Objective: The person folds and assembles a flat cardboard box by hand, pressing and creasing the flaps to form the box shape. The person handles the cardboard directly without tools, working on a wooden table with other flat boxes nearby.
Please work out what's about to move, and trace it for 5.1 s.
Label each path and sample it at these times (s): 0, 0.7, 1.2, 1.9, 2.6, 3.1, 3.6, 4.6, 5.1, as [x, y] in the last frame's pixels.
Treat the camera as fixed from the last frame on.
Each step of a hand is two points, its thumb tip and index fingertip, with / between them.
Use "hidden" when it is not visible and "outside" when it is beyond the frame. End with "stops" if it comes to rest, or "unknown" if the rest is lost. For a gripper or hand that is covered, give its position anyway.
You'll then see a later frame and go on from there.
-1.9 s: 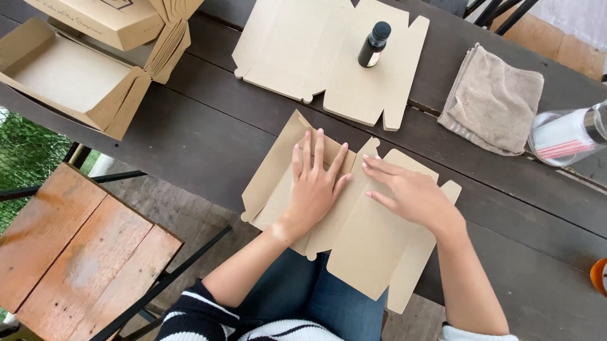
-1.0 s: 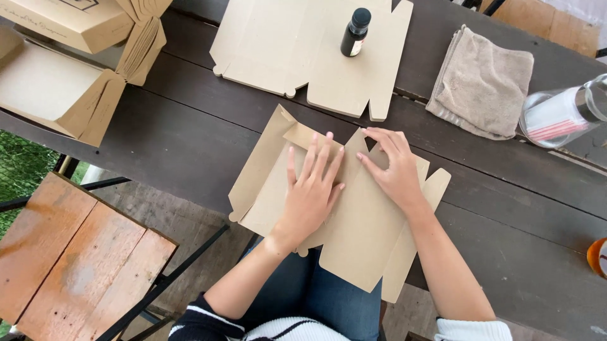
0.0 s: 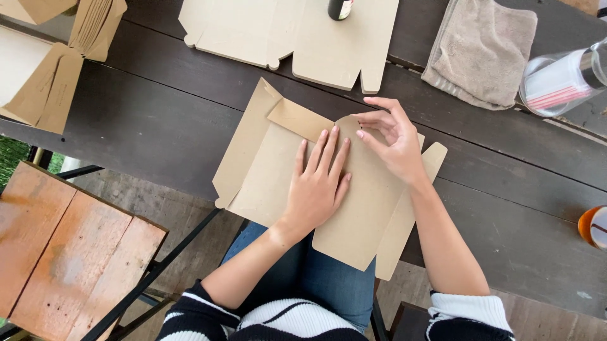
flat brown cardboard box blank: [330, 178] [331, 177] [329, 178] [328, 177] [328, 177] [328, 178] [329, 183] [314, 182] [285, 173]
left hand: [349, 174]/[350, 140] [352, 173]/[338, 153] [354, 173]/[343, 142] [354, 174]/[344, 142] [354, 175]/[342, 143] [356, 175]/[342, 143] [355, 176]/[343, 143] [353, 191]/[357, 149] [349, 182]/[346, 142]
right hand: [356, 134]/[366, 98] [358, 145]/[347, 129] [355, 130]/[353, 129] [352, 127]/[350, 137] [348, 128]/[342, 132] [361, 127]/[361, 140] [374, 122]/[374, 115] [380, 136]/[387, 124] [355, 124]/[359, 116]

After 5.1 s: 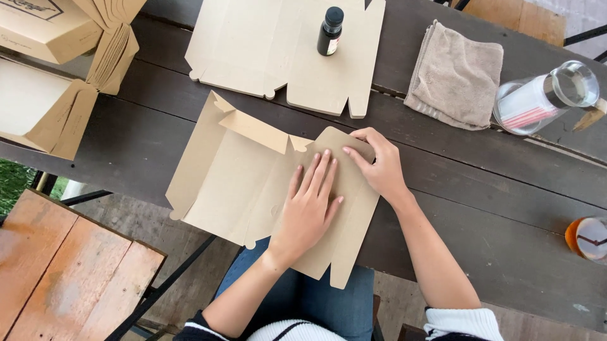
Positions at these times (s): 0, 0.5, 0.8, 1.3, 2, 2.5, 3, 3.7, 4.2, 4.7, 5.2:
right hand: [345, 145]/[348, 138] [343, 151]/[345, 135] [341, 152]/[342, 135] [342, 158]/[338, 151] [331, 176]/[330, 166] [331, 179]/[329, 168] [343, 180]/[343, 173] [354, 174]/[355, 173] [357, 169]/[358, 171] [349, 170]/[346, 167] [341, 168]/[340, 167]

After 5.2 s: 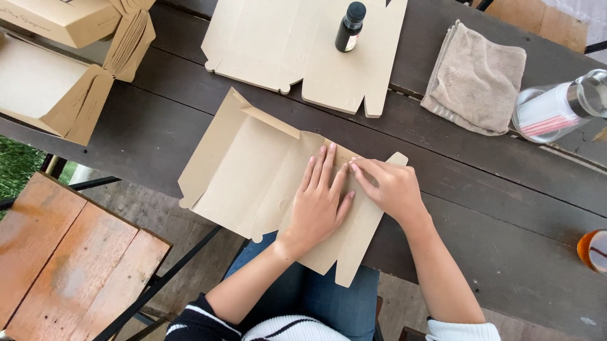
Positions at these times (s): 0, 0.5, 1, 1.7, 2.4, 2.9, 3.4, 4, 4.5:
flat brown cardboard box blank: [290, 190] [288, 189] [287, 189] [287, 188] [272, 184] [263, 169] stops
left hand: [355, 193]/[349, 165] [353, 193]/[343, 169] [353, 192]/[343, 163] [354, 193]/[347, 167] [365, 211]/[360, 184] [360, 196]/[356, 163] [358, 196]/[355, 162] stops
right hand: [354, 168]/[353, 166] [341, 167]/[347, 161] [326, 170]/[335, 164] [407, 150]/[411, 150] [381, 159]/[379, 153] [370, 155]/[371, 148] [370, 159]/[368, 155] [366, 169]/[365, 167] [367, 168]/[367, 170]

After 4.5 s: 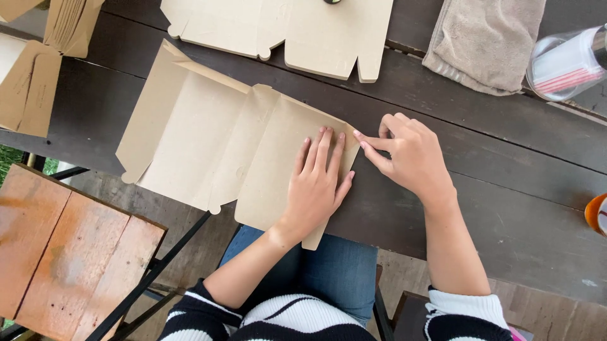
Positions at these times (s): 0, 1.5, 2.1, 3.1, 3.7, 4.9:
flat brown cardboard box blank: [242, 150] [322, 159] [352, 184] [349, 169] stops
left hand: [354, 172]/[343, 136] [287, 134]/[289, 105] [283, 113]/[274, 107] [289, 82]/[290, 81] [291, 87]/[296, 86] [276, 88]/[282, 65]
right hand: [362, 142]/[362, 143] [411, 118]/[407, 113] [338, 126]/[327, 107] [297, 117]/[287, 105] [301, 103]/[300, 92] [300, 105]/[299, 92]

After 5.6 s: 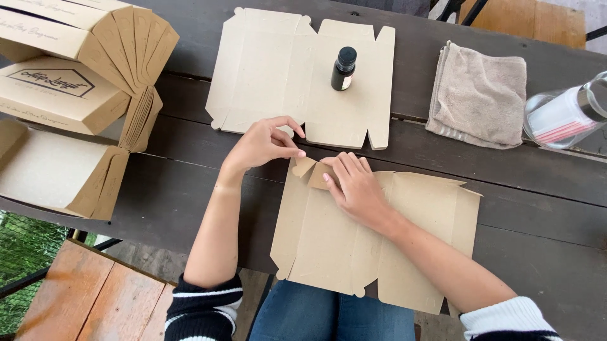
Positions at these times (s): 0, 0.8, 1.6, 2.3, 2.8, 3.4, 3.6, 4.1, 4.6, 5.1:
left hand: [300, 156]/[304, 137] [311, 167]/[320, 154] [311, 164]/[320, 151] [302, 157]/[311, 145] [301, 160]/[309, 147] [311, 165]/[317, 146] [314, 167]/[319, 151] [322, 193]/[309, 163] [322, 189]/[303, 159] [318, 187]/[305, 160]
right hand: [324, 175]/[322, 165] [324, 175]/[322, 165] [323, 176]/[321, 165] [324, 175]/[321, 165] [324, 176]/[322, 166] [324, 176]/[322, 166] [322, 176]/[322, 163] [330, 199]/[327, 176] [334, 210]/[328, 179] [334, 210]/[328, 179]

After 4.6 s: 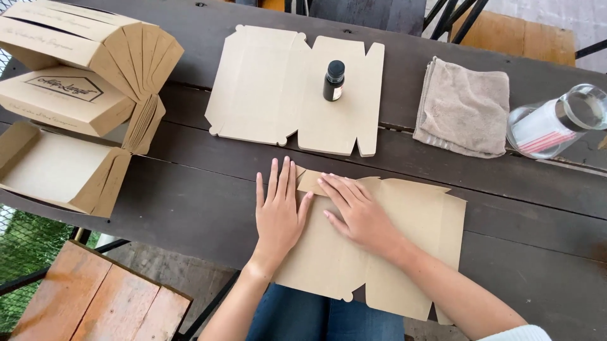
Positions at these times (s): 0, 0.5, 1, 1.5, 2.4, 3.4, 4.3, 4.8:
flat brown cardboard box blank: [362, 239] [363, 238] [363, 238] [363, 238] [365, 238] [360, 241] [339, 235] [339, 233]
left hand: [312, 193]/[295, 165] [308, 191]/[297, 165] [307, 191]/[305, 169] [307, 189]/[295, 166] [307, 191]/[305, 168] [349, 217]/[334, 181] [319, 201]/[308, 178] [319, 197]/[310, 172]
right hand: [323, 213]/[317, 183] [323, 213]/[317, 183] [324, 214]/[317, 184] [324, 214]/[316, 184] [325, 214]/[317, 185] [350, 219]/[340, 198] [334, 205]/[328, 192] [336, 202]/[332, 197]

